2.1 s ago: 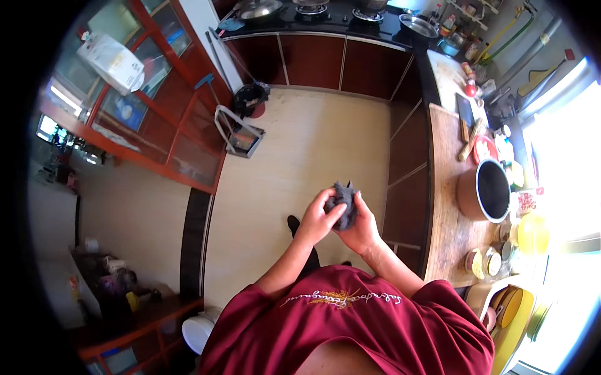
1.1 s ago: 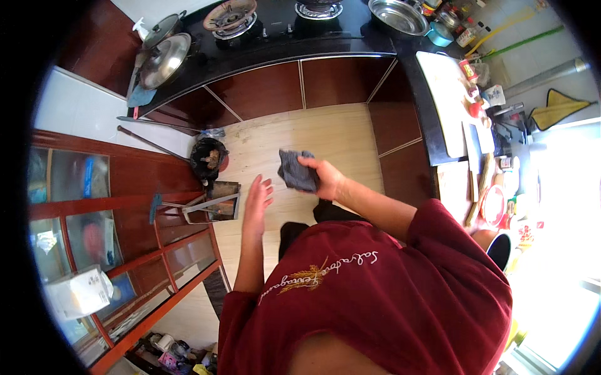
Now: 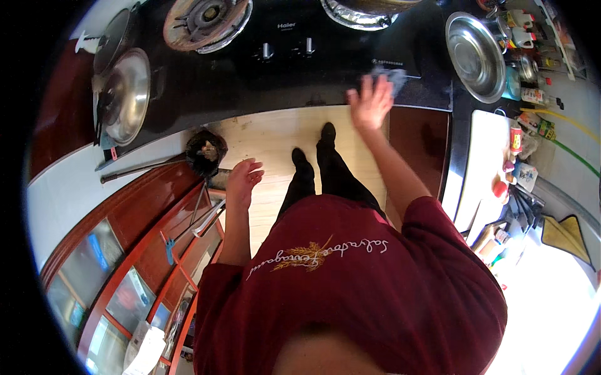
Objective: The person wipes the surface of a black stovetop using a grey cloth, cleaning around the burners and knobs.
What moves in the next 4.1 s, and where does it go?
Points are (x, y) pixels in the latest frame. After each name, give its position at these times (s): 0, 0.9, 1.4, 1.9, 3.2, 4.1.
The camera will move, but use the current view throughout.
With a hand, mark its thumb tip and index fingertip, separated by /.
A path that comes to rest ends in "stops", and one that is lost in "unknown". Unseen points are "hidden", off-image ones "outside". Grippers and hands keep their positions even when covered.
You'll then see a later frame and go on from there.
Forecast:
grey cloth: (388, 82) (342, 45) (333, 52) (360, 46) (346, 48) (299, 27)
left hand: (247, 162)/(253, 159) (253, 124)/(261, 122) (263, 118)/(271, 117) (261, 123)/(270, 121) (270, 105)/(278, 104) (222, 117)/(229, 115)
right hand: (350, 92)/(367, 77) (346, 57)/(346, 42) (335, 67)/(335, 50) (364, 60)/(369, 46) (349, 60)/(350, 40) (316, 31)/(295, 21)

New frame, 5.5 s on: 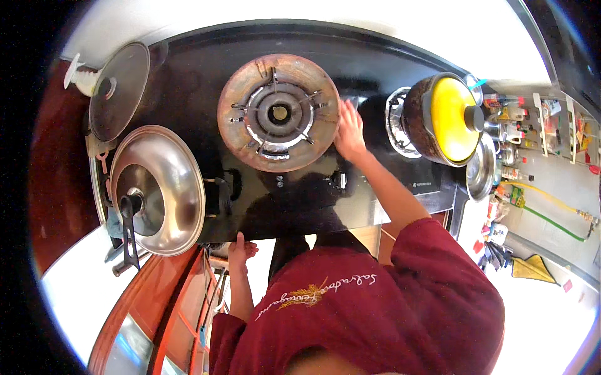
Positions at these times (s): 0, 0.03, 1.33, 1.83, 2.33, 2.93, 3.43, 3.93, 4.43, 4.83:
grey cloth: (351, 105) (350, 107) (374, 64) (372, 68) (323, 60) (350, 60) (359, 72) (352, 115) (353, 79) (314, 165)
left hand: (239, 231)/(250, 243) (239, 232)/(250, 243) (238, 233)/(248, 241) (240, 233)/(249, 240) (235, 231)/(246, 238) (236, 231)/(245, 237) (235, 233)/(244, 239) (235, 232)/(243, 236) (234, 230)/(241, 232) (236, 227)/(243, 230)
right hand: (333, 126)/(334, 102) (334, 131)/(334, 108) (355, 76)/(371, 66) (359, 82)/(362, 72) (327, 70)/(322, 55) (345, 74)/(349, 61) (349, 84)/(358, 74) (337, 134)/(332, 117) (329, 95)/(335, 75) (297, 194)/(297, 172)

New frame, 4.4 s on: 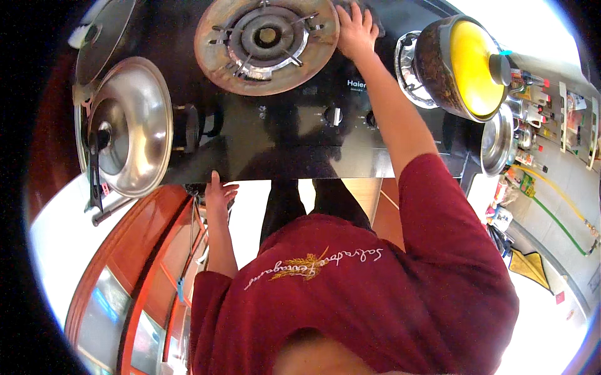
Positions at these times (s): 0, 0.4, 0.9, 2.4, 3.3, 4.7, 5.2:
grey cloth: (362, 14) (307, 99) (336, 71) (341, 74) (350, 45) (286, 109) (218, 88)
left hand: (214, 171)/(223, 175) (216, 167)/(226, 172) (215, 167)/(227, 172) (214, 170)/(223, 173) (213, 172)/(222, 175) (220, 173)/(230, 185) (192, 153)/(192, 147)
right hand: (334, 28)/(342, 8) (285, 131)/(287, 105) (332, 82)/(336, 65) (345, 86)/(339, 71) (346, 54)/(355, 27) (281, 138)/(268, 110) (224, 117)/(211, 91)

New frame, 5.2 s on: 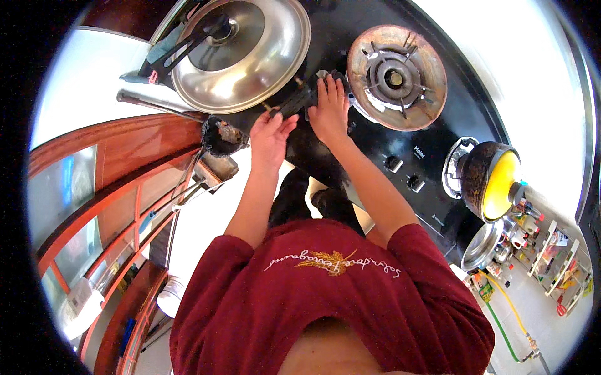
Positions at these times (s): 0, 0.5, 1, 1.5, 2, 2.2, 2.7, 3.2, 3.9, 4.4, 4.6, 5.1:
grey cloth: (328, 82) (335, 35) (298, 98) (330, 99) (358, 128) (327, 112) (363, 134) (365, 146) (409, 165) (379, 182) (410, 168) (388, 176)
wok with steel lid: (240, 52) (223, 45) (211, 44) (212, 39) stops
left hand: (277, 115)/(277, 109) (207, 121)/(211, 116) (183, 121)/(189, 117) (254, 161)/(261, 159) (271, 136)/(275, 136) (267, 121)/(273, 121) (268, 118)/(272, 119) (269, 109)/(272, 112) (265, 105)/(267, 109) stops
right hand: (314, 107)/(322, 80) (322, 39)/(339, 24) (290, 121)/(288, 97) (311, 123)/(319, 99) (340, 147)/(348, 124) (317, 134)/(317, 112) (347, 134)/(373, 125) (337, 149)/(362, 137) (410, 175)/(422, 165) (377, 201)/(385, 189) (423, 160)/(439, 157) (394, 173)/(407, 165)

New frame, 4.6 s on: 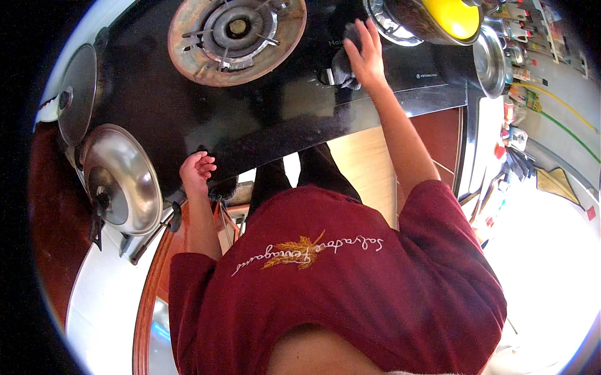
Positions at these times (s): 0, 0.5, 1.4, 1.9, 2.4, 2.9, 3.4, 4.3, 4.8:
grey cloth: (347, 62) (338, 87) (243, 130) (245, 124) (180, 67) (175, 31) outside (208, 1) outside
left hand: (197, 154)/(204, 152) (199, 153)/(205, 152) (205, 150)/(212, 150) (208, 148)/(213, 148) (215, 148)/(221, 147) (218, 148)/(224, 148) (216, 152)/(221, 153) (216, 156)/(222, 157) (213, 157)/(220, 158)
right hand: (350, 45)/(360, 26) (339, 80)/(343, 61) (232, 126)/(234, 93) (255, 141)/(253, 97) (174, 67)/(177, 42) (168, 17)/(179, 5) outside outside outside

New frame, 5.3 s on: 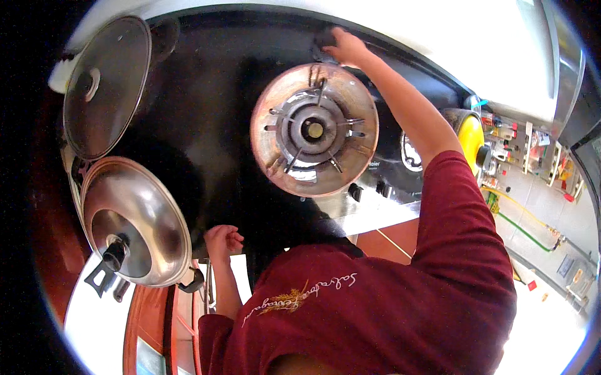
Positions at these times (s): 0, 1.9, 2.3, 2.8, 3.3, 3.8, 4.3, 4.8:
grey cloth: (325, 47) (400, 67) (313, 42) (327, 53) (233, 55) (185, 66) (207, 172) (229, 42)
left hand: (228, 226)/(234, 230) (225, 228)/(230, 231) (225, 227)/(231, 231) (231, 227)/(236, 229) (233, 224)/(239, 228) (235, 222)/(240, 224) (211, 241)/(215, 226) (196, 253)/(202, 238)
right hand: (323, 49)/(331, 35) (404, 66)/(417, 70) (320, 44)/(325, 39) (342, 69)/(335, 45) (237, 57)/(230, 33) (199, 75)/(177, 64) (227, 173)/(212, 169) (208, 67)/(222, 40)

